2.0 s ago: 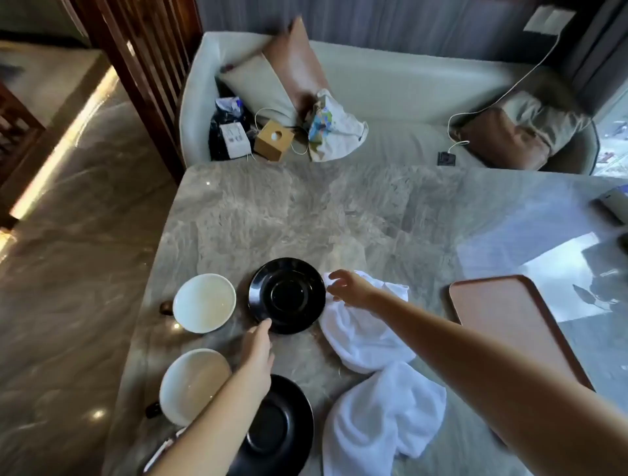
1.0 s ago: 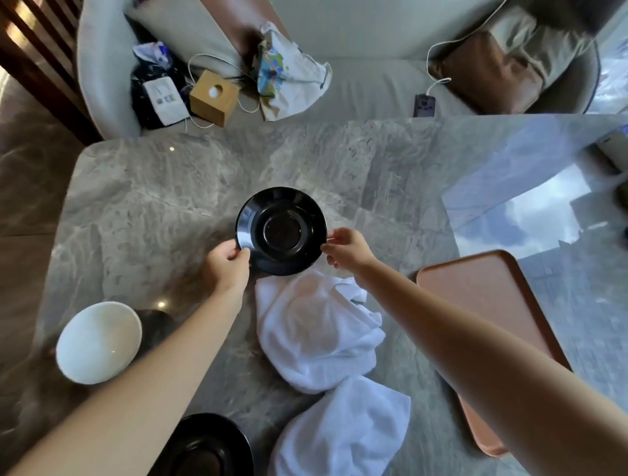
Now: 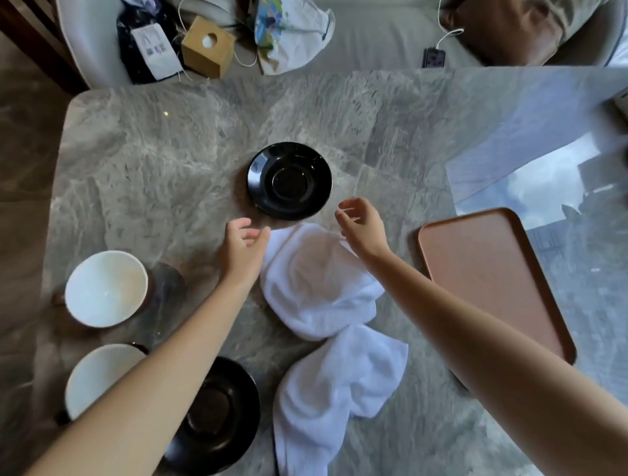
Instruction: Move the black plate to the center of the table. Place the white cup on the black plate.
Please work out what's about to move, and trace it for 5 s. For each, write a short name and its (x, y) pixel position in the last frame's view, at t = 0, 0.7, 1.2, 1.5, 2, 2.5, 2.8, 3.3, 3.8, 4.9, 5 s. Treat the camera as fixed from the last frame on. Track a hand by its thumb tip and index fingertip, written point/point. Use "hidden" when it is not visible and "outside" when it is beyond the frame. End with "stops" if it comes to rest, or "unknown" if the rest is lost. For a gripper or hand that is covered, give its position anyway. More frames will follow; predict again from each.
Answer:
black saucer: (209, 414) (211, 410) (222, 431) (244, 430) (314, 418) (322, 414) (322, 414) (329, 416) stops
white cup with black exterior: (104, 380) (104, 380) (104, 380) (104, 380) (104, 380) (104, 380) (104, 380) (104, 380) (120, 378) (301, 432) (315, 434)
white towel: (334, 391) (335, 387) (333, 332) (328, 328) stops
left hand: (265, 228)/(248, 222) (228, 371)/(237, 348) (244, 384)/(246, 374) (241, 384)/(245, 376) (273, 405)/(275, 401) (286, 402)/(280, 404) (284, 405)/(279, 405) (187, 413)/(183, 392) (88, 417)/(83, 390) (259, 458)/outside (274, 456)/(255, 475)
right hand: (339, 211)/(341, 209) outside (301, 369)/(297, 339) (293, 357)/(279, 342) (345, 398)/(341, 385) (354, 395)/(351, 385) (350, 396)/(343, 377) (248, 404)/(237, 387) (138, 362)/(158, 333) (328, 426)/(311, 397) (341, 430)/(327, 399)

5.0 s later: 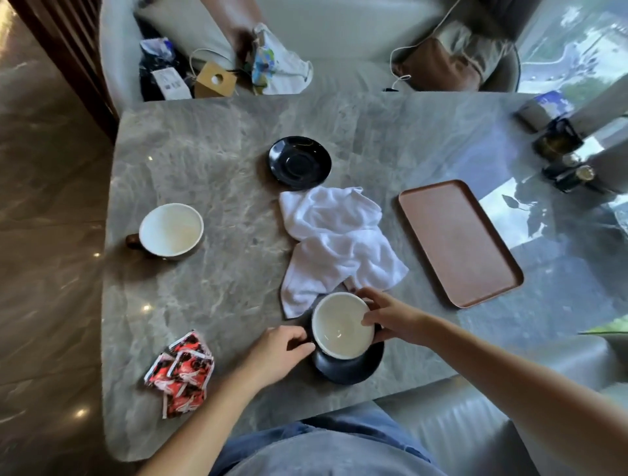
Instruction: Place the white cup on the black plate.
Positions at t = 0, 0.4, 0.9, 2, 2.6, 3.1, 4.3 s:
white cup with black exterior: (342, 326) (350, 333) (351, 336) stops
white cup with brown exterior: (171, 231) (171, 231) (171, 231) (176, 234) (248, 176) (305, 152) (300, 149)
left hand: (314, 341)/(303, 351) (321, 344)/(312, 346) (323, 351)/(314, 354) (140, 252)/(136, 239) (211, 197)/(205, 187) (275, 163)/(271, 160) (293, 236)/(283, 236)
right hand: (361, 322)/(348, 300) (372, 331)/(359, 309) (373, 334)/(359, 315) (197, 233)/(199, 226) (272, 174)/(264, 172) (328, 152)/(326, 160) (326, 149)/(326, 141)

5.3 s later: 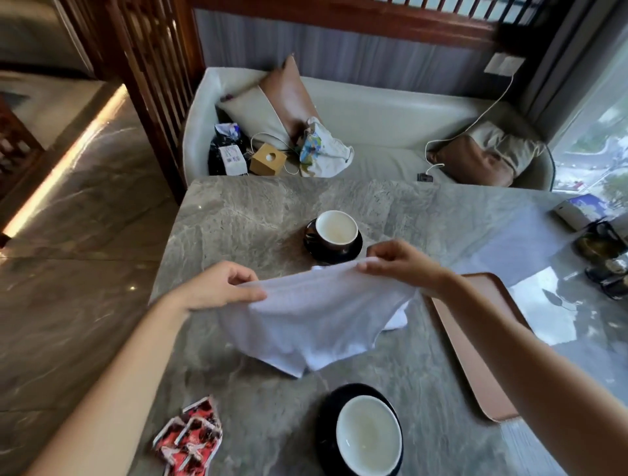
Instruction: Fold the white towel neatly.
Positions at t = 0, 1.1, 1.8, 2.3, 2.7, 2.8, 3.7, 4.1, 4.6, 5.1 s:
white towel: (316, 314) (224, 347) (227, 324) (231, 324) (233, 324) (233, 324) (218, 329) (216, 302) (161, 187) (226, 325)
left hand: (269, 295)/(256, 303) (161, 355)/(168, 360) (161, 319)/(155, 314) (219, 346)/(216, 318) (206, 340)/(194, 315) (201, 341)/(181, 316) (171, 360)/(172, 347) (173, 288)/(168, 280) (157, 180)/(149, 173) (216, 387)/(216, 372)
right hand: (354, 266)/(381, 272) (304, 330)/(305, 332) (289, 295)/(287, 282) (222, 340)/(227, 311) (282, 319)/(290, 289) (282, 320)/(289, 288) (191, 329)/(178, 328) (213, 263)/(211, 261) (208, 154)/(216, 157) (265, 360)/(262, 349)

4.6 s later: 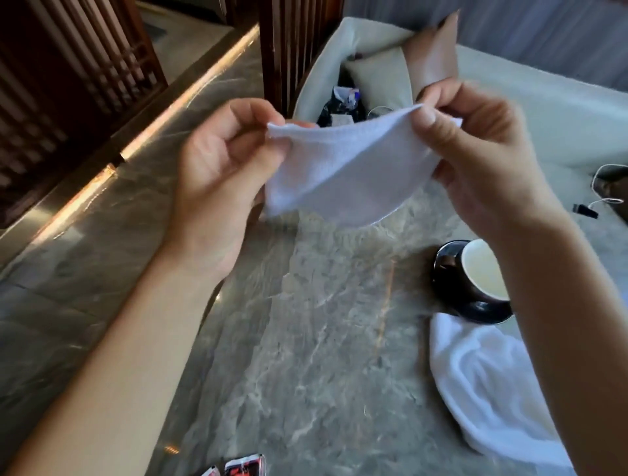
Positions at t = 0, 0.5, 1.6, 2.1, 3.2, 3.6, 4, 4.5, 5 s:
white towel: (351, 169) (315, 383) (316, 360) (314, 362) (317, 360) (317, 354) (325, 378) (321, 374) (319, 368)
left hand: (293, 141)/(288, 123) (278, 471)/(281, 439) (271, 310)/(272, 311) (275, 326)/(278, 309) (280, 432)/(282, 388) (277, 404)/(285, 381) (291, 387)/(285, 383) (280, 360)/(277, 370) (282, 345)/(277, 356)
right hand: (411, 108)/(420, 119) (357, 460)/(358, 446) (343, 313)/(342, 309) (336, 321)/(337, 301) (344, 421)/(352, 386) (354, 396)/(356, 382) (374, 379)/(368, 368) (361, 347)/(357, 342) (361, 337)/(355, 335)

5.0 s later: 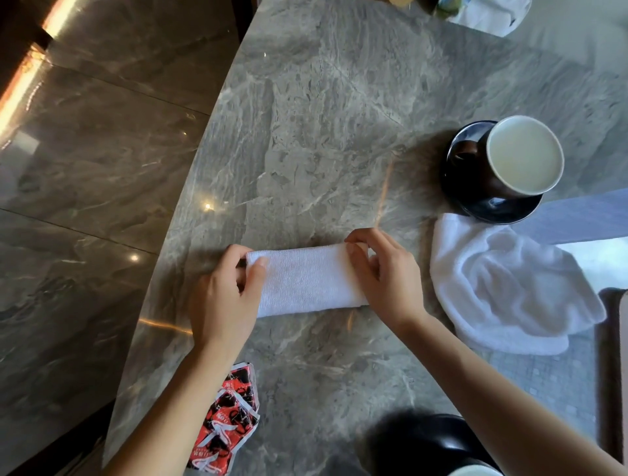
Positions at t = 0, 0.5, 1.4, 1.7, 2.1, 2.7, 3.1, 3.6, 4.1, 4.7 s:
white towel: (306, 280) (307, 280) (303, 281) (302, 281) (301, 281) (316, 269) (314, 271) (323, 264) (326, 262) (328, 283)
left hand: (261, 257)/(256, 270) (266, 260)/(255, 253) (298, 279)/(289, 235) (294, 277)/(273, 233) (291, 279)/(270, 234) (288, 311)/(278, 263) (325, 365)/(324, 295) (316, 379)/(319, 304) (306, 289)/(290, 241) (320, 275)/(312, 251)
right hand: (354, 245)/(348, 243) (353, 250)/(348, 242) (307, 268)/(311, 226) (312, 265)/(330, 217) (313, 267)/(327, 220) (317, 225)/(321, 170) (293, 247)/(287, 193) (305, 206)/(307, 154) (393, 204)/(395, 196) (327, 278)/(335, 261)

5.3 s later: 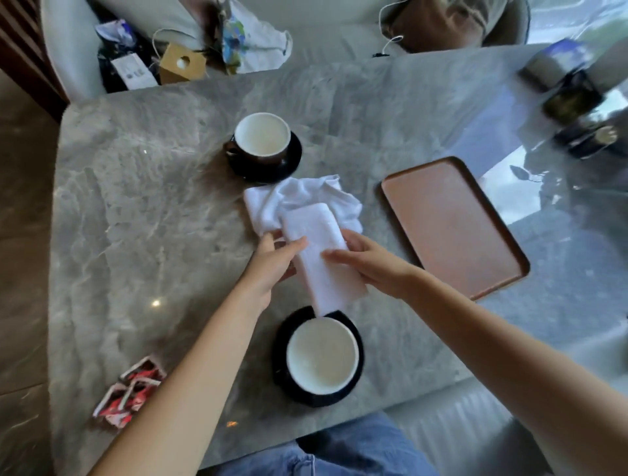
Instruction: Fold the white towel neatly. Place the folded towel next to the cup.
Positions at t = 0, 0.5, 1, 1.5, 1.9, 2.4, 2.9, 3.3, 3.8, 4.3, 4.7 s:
white towel: (322, 258) (402, 298) (376, 322) (370, 321) stops
white towel: (299, 198) (299, 198) (299, 198) (299, 198) (297, 215) (278, 249) (241, 253) (186, 240) (37, 129) (161, 289) (167, 290)
left hand: (305, 239)/(295, 233) (381, 286)/(366, 276) (356, 292)/(350, 273) (316, 241)/(311, 218) (308, 234)/(304, 191) (250, 262)/(231, 265) (117, 275)/(120, 285) (15, 254)/(18, 259) outside (53, 324)/(70, 318) (56, 305)/(68, 313)
right hand: (322, 253)/(314, 244) (413, 300)/(411, 274) (382, 319)/(380, 296) (364, 229)/(366, 215) (317, 224)/(316, 222) (281, 243)/(289, 241) (257, 193)/(265, 198) (209, 163)/(224, 175) (105, 17)/(123, 49) (223, 257)/(234, 265) (225, 236)/(222, 243)

